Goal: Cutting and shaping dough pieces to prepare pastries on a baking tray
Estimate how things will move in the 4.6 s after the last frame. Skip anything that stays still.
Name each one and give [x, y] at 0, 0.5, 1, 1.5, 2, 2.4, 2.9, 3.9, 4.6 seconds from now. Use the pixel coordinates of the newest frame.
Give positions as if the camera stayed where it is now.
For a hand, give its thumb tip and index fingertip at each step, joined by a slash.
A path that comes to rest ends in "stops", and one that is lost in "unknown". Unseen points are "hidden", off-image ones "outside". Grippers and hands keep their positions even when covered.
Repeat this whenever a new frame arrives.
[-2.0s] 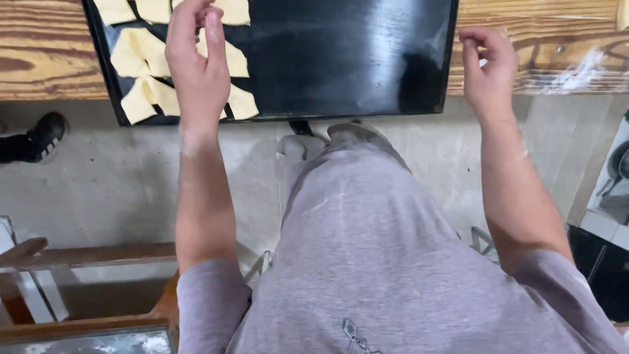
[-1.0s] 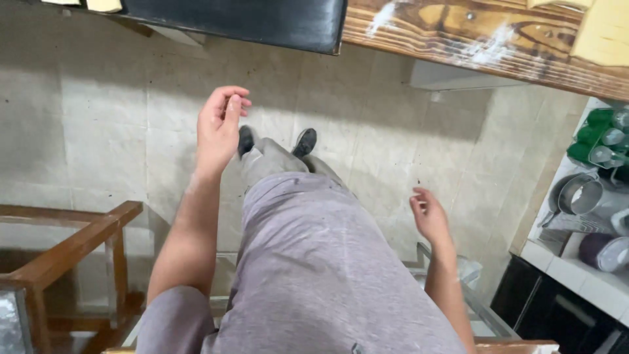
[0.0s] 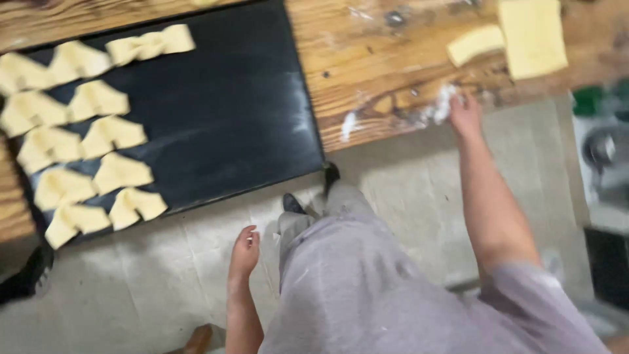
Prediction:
slit dough strip: [476, 44] [462, 55] [383, 82] [320, 149] [237, 185] [210, 186] [191, 180] [204, 169] [181, 129]
left hand: [258, 235]/[258, 230] [286, 228]/[288, 227] [363, 81]/[370, 72] [319, 157]/[306, 145] [213, 202]/[196, 172] [158, 207]/[163, 191] [162, 196]/[157, 186] [159, 184]/[157, 176] [135, 136]/[128, 129]
right hand: [453, 96]/[454, 93] [464, 45]/[489, 45] [407, 77]/[409, 64] [337, 132]/[350, 128] [261, 194]/[244, 157] [206, 187]/[210, 162] [186, 180]/[165, 161] [213, 140]/[217, 135] [199, 118]/[195, 108]

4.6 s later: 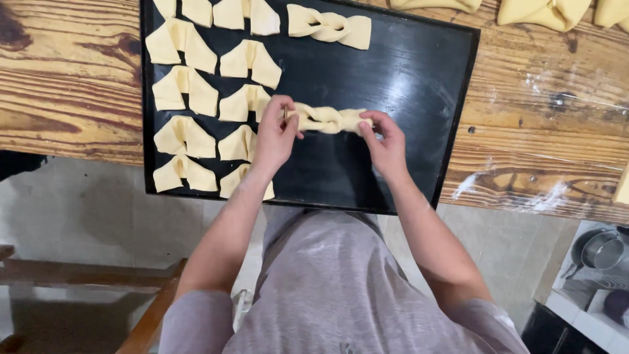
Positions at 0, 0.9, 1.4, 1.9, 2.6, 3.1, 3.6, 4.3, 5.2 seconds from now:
slit dough strip: [327, 119] [327, 60] stops
slit dough strip: [622, 195] [622, 195] [622, 195] [618, 198] [524, 201] [422, 208] [363, 176] [339, 158] [331, 118]
left hand: [294, 116]/[293, 108] [235, 43]/[242, 33] unknown
right hand: [361, 124]/[362, 113] [474, 110]/[477, 101] [609, 202]/[621, 206] outside [530, 205]/[537, 197] [460, 221]/[440, 191] [358, 173]/[370, 151] [344, 163]/[346, 138] [366, 112]/[371, 111]

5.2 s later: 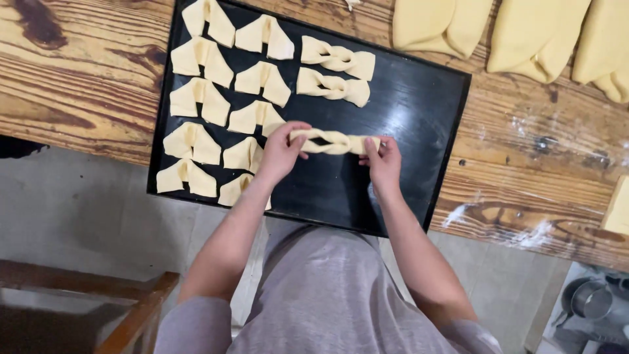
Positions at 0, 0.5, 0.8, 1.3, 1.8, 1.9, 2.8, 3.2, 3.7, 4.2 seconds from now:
slit dough strip: [334, 143] [332, 114] stops
slit dough strip: [617, 219] [617, 219] [617, 219] [617, 219] [605, 226] [616, 226] [431, 208] [354, 201] [342, 203] [327, 195]
left hand: [302, 138]/[308, 127] [300, 104]/[301, 99] [297, 87]/[296, 75] unknown
right hand: [368, 140]/[373, 139] [360, 119]/[370, 113] [408, 122]/[416, 114] [615, 231]/[621, 237] outside outside [442, 216]/[445, 204] [396, 205]/[376, 192] [343, 198]/[344, 176] [355, 202]/[337, 180]

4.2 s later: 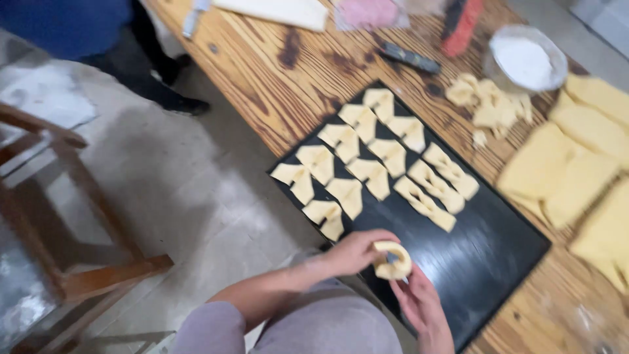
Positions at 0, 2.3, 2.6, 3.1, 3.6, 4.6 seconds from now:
slit dough strip: [392, 261] [406, 220] stops
slit dough strip: hidden outside outside outside [449, 336] [380, 259]
left hand: [384, 254]/[399, 243] [376, 292]/[376, 282] outside/[478, 352] outside [446, 343]/[462, 310] [371, 245]/[378, 239]
right hand: [414, 282]/[401, 258] outside outside outside outside/[470, 333] [406, 280]/[409, 276]

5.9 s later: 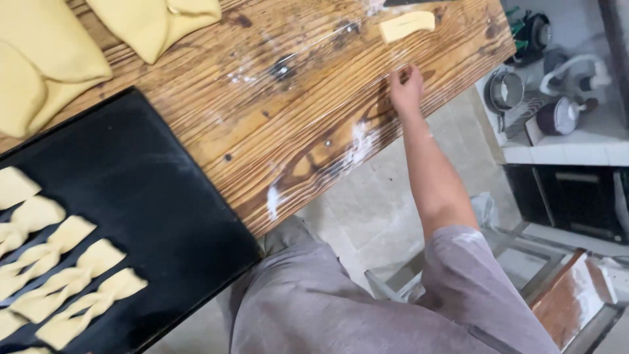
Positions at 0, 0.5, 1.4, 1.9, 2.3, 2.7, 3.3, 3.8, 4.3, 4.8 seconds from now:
slit dough strip: [407, 26] [396, 28] [275, 231] [204, 320] outside [125, 333] [118, 334] [118, 334] [118, 334] hidden
right hand: [393, 69]/[408, 65] [402, 21]/[428, 9] [310, 202]/[296, 197] [215, 302]/[205, 273] outside/[148, 343] [154, 298]/[156, 293] [161, 306]/[160, 304] [335, 257]/[342, 250] [390, 226]/[385, 222] [447, 123]/[443, 117]

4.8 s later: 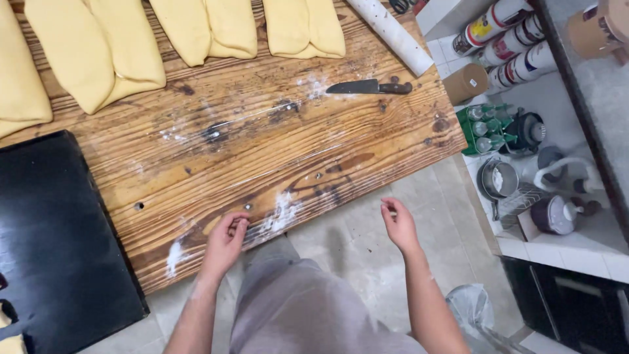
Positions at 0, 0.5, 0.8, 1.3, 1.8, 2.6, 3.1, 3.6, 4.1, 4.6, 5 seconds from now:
dark-handled kitchen knife: [370, 88] [370, 88] [376, 84] [390, 59] stops
folded dough slab: [303, 27] [303, 27] [301, 13] outside outside [328, 100] [332, 99] [328, 98] [326, 107] [323, 104] [321, 102]
left hand: [245, 222]/[250, 216] [303, 53]/[291, 38] [290, 21]/[258, 25] [311, 8]/[292, 4] outside [365, 143]/[353, 138] [343, 111]/[331, 106] [324, 90]/[311, 69] [292, 72]/[274, 59] [229, 102]/[237, 85] [250, 119]/[228, 115]
right hand: [383, 206]/[382, 199] [401, 100]/[401, 80] [397, 92]/[397, 80] [337, 39]/[341, 31] outside [375, 141]/[358, 129] [350, 101]/[343, 105] [337, 91]/[321, 74] [313, 72]/[299, 56] [283, 80]/[272, 62] [273, 101]/[260, 85]

